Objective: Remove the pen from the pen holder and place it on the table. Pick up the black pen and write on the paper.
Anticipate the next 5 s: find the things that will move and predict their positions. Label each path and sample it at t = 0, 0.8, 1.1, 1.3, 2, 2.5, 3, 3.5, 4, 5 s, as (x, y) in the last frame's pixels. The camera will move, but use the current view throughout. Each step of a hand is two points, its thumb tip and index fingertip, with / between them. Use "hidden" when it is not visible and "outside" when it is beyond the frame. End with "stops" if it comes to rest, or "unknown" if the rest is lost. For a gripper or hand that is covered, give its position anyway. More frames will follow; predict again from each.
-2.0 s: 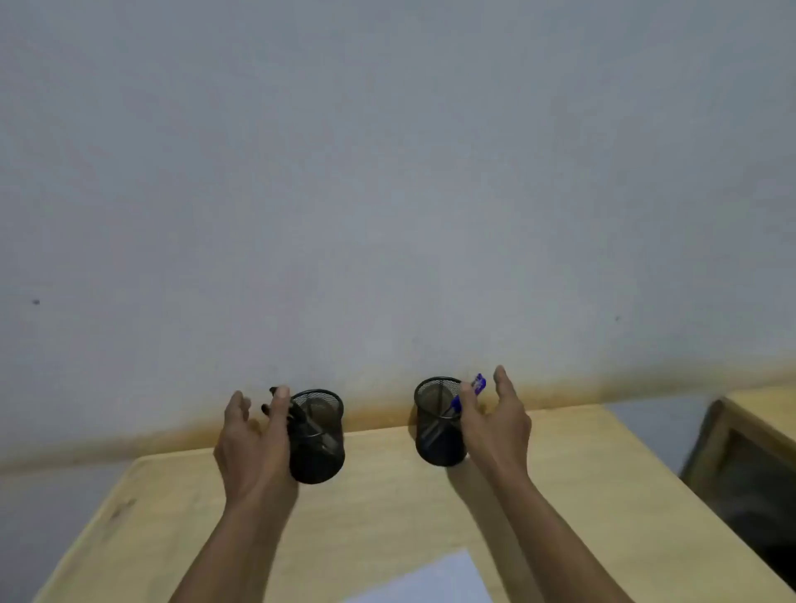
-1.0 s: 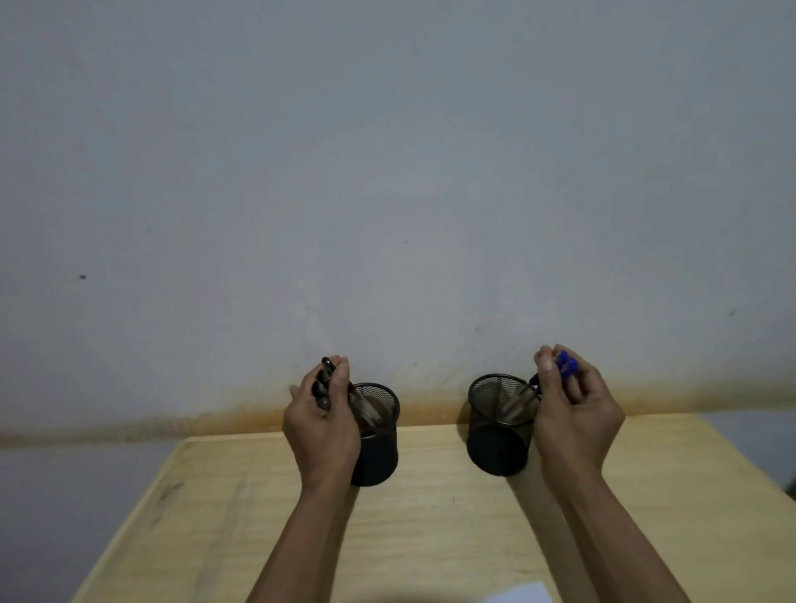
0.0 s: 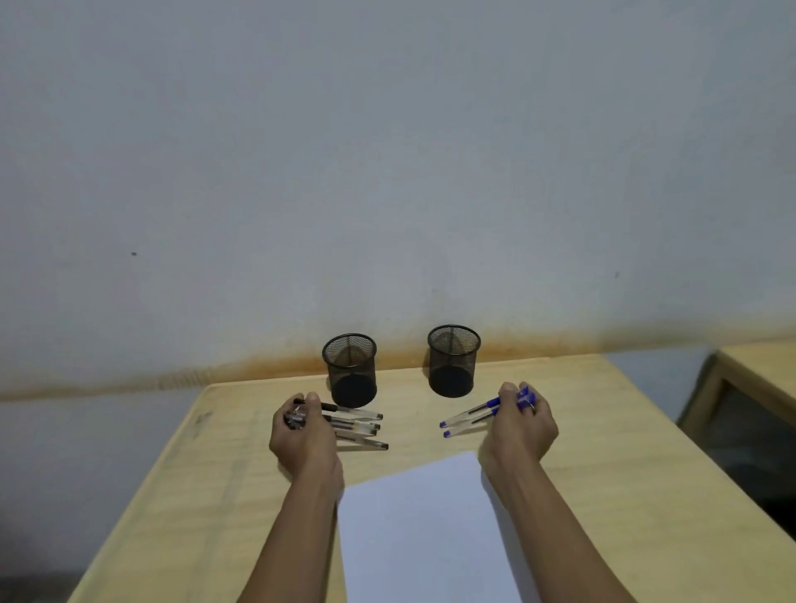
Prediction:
black gel pen: (333, 423) (313, 455) (313, 455) (300, 448) (399, 443) (464, 461) (450, 444) (438, 435) (463, 447) (410, 480)
black gel pen with smoky barrel: (342, 436) (333, 477) stops
pair of blue pens: (489, 412) (499, 427) stops
clear pen cap with black clip: hidden hidden hidden hidden hidden (405, 481) (385, 474) (265, 477) (272, 476) (263, 485)
left hand: (313, 394)/(302, 395) (302, 509)/(255, 480) (295, 516)/(258, 490) (293, 515)/(256, 488) (293, 519)/(256, 499) (415, 497)/(406, 465) (382, 480)/(387, 489) (267, 484)/(264, 494) (267, 474)/(264, 487) (345, 551)/(328, 516)
right hand: (506, 382)/(517, 384) (422, 454)/(426, 434) (327, 456)/(338, 443) (319, 446)/(330, 444) (406, 439)/(414, 433) (479, 438)/(470, 443) (436, 432)/(435, 443) (420, 428)/(419, 434) (446, 439)/(442, 447) (369, 497)/(373, 490)

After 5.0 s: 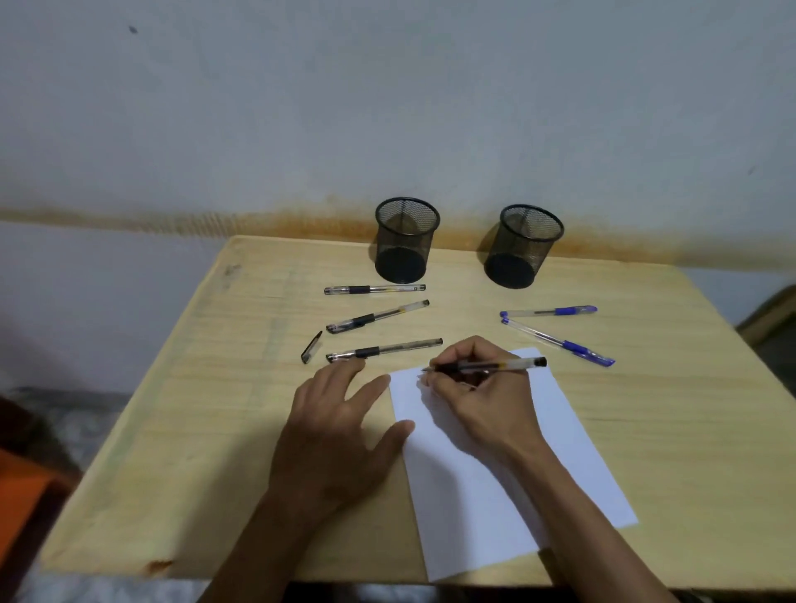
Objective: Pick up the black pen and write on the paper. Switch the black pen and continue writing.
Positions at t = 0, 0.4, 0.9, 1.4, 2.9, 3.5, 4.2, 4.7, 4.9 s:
black gel pen: (485, 366) (462, 377) (458, 377) (460, 376) (477, 361) (561, 390) (530, 394) (524, 380) (529, 379)
clear pen cap with black clip: (311, 347) (311, 347) (311, 347) (311, 347) (311, 347) (313, 345) (297, 357) (409, 366) (410, 364)
left hand: (403, 422)/(380, 387) (393, 416)/(378, 381) (392, 417)/(380, 381) (391, 417)/(380, 379) (394, 417)/(383, 374) (324, 362)/(316, 340) (282, 364)/(290, 367) (386, 375)/(412, 371) (381, 374)/(406, 370)
right hand: (431, 376)/(438, 369) (409, 374)/(420, 381) (400, 372)/(422, 381) (403, 374)/(427, 383) (427, 370)/(443, 375) (482, 378)/(491, 367) (489, 385)/(494, 382) (475, 369)/(484, 374) (488, 368)/(492, 377)

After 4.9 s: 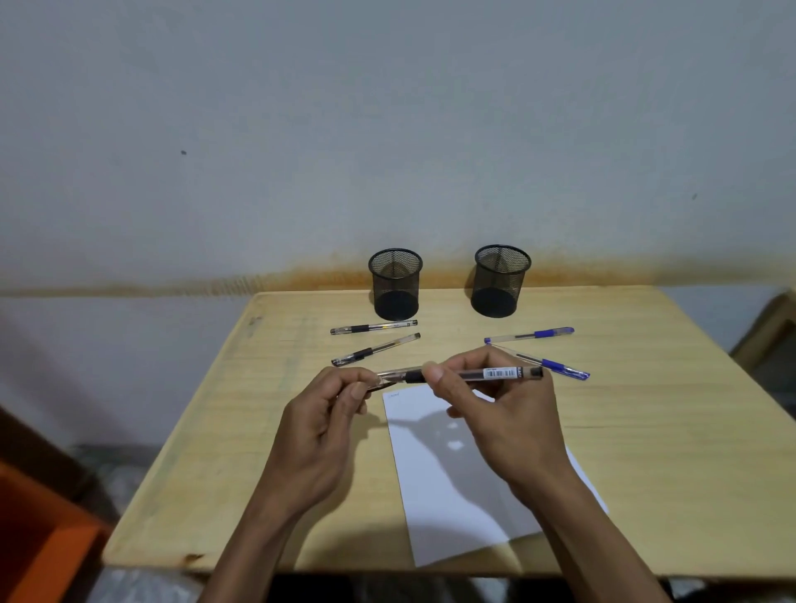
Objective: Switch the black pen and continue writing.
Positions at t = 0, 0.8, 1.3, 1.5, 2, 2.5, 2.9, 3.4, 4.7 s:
black gel pen: (463, 374) (434, 380) (463, 336) (455, 338) (445, 346) stops
black gel pen with smoky barrel: (383, 374) (383, 374) (383, 374) (383, 374) (383, 374) (383, 352) (497, 389) (490, 374) (505, 359)
clear pen cap with black clip: (387, 378) (387, 374) (444, 309) (441, 317) hidden hidden hidden hidden hidden
clear pen cap with black clip: hidden hidden hidden hidden hidden hidden (480, 333) (437, 379) (324, 384)
left hand: (360, 383)/(379, 380) (373, 364)/(380, 364) (360, 379)/(327, 356) (342, 400)/(316, 380) (344, 399)/(319, 379) (344, 397)/(317, 376) (356, 391)/(337, 366) (443, 384)/(445, 370) (315, 383)/(314, 389)
right hand: (428, 367)/(438, 377) (438, 377)/(445, 347) (467, 339)/(468, 346) (460, 341)/(459, 350) (408, 344)/(414, 346) (372, 348)/(375, 348) (486, 382)/(490, 368) (477, 376)/(460, 365) (493, 347)/(475, 359)

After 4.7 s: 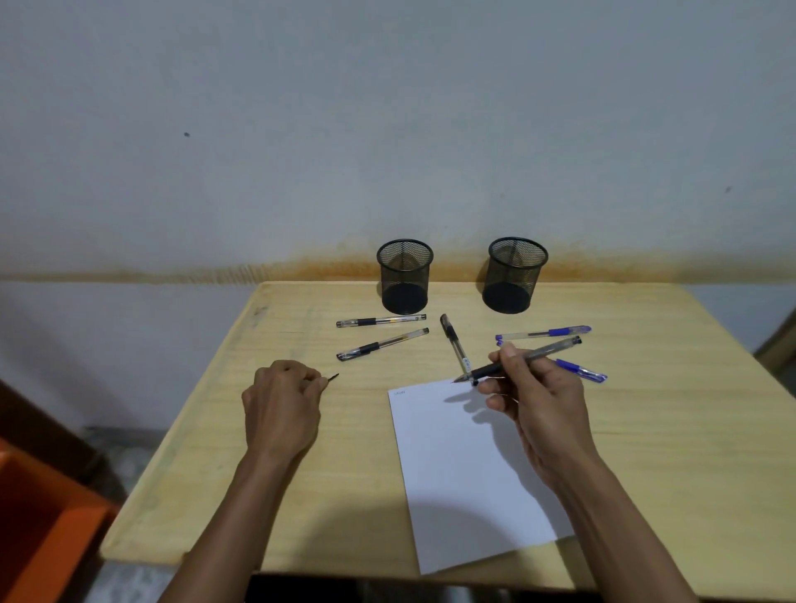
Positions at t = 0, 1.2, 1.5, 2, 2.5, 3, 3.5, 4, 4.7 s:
black gel pen with smoky barrel: (519, 359) (453, 394) (453, 392) (455, 393) (456, 391) (458, 388) (462, 388) (511, 362) (544, 439)
left hand: (319, 378)/(317, 384) (405, 436)/(392, 407) (407, 433)/(395, 400) (408, 430)/(395, 400) (408, 431)/(395, 399) (408, 431)/(395, 397) (408, 433)/(395, 396) (410, 430)/(397, 398) (319, 389)/(317, 391)
right hand: (507, 347)/(487, 359) (416, 404)/(426, 406) (412, 402)/(432, 404) (414, 403)/(430, 406) (416, 402)/(435, 406) (422, 402)/(441, 403) (425, 397)/(446, 398) (457, 360)/(465, 358) (476, 428)/(480, 418)

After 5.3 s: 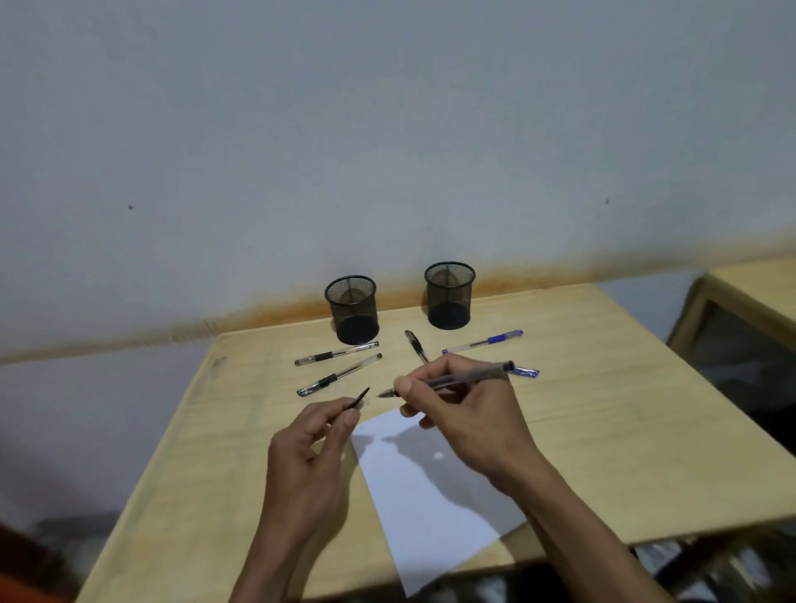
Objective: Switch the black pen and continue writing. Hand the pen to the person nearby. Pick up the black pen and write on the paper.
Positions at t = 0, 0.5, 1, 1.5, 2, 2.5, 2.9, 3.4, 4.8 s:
black gel pen with smoky barrel: (446, 379) (429, 376) (442, 363) (608, 413) outside hidden hidden hidden hidden
black gel pen: (340, 374) (340, 374) (340, 374) (340, 374) hidden hidden hidden hidden (360, 383)
clear pen cap with black clip: (356, 402) (373, 406) (385, 385) (546, 402) hidden hidden hidden hidden hidden
left hand: (353, 413)/(363, 404) (371, 415)/(381, 407) (387, 392)/(396, 386) (545, 407)/(545, 395) (726, 495)/(694, 443) (731, 491)/(691, 444) (739, 494)/(693, 445) (703, 471)/(684, 434) (327, 438)/(318, 421)
right hand: (401, 381)/(407, 384) (386, 389)/(390, 393) (424, 398)/(443, 406) (560, 410)/(566, 395) outside outside outside outside (366, 382)/(367, 383)

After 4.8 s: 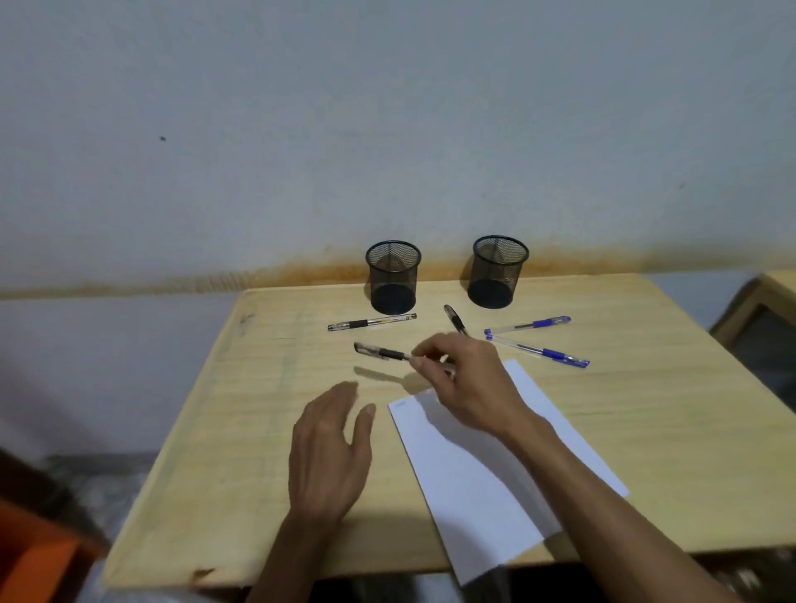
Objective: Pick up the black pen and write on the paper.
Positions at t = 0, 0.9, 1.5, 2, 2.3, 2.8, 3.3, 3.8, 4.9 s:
black gel pen: (405, 357) (570, 327) (535, 379) (516, 411) (481, 381) (457, 393) stops
clear pen cap with black clip: (367, 349) (377, 375) (358, 371) stops
left hand: (367, 410)/(356, 391) (375, 377)/(378, 373) (351, 370)/(345, 377) (405, 438)/(392, 407) (407, 439)/(393, 412) (407, 437)/(394, 404) stops
right hand: (415, 357)/(414, 357) (526, 330)/(532, 327) (495, 376)/(499, 384) (469, 424)/(476, 422) (438, 399)/(441, 391) (417, 405)/(430, 406) (417, 409)/(435, 408) (418, 404)/(435, 406) (423, 402)/(440, 406)

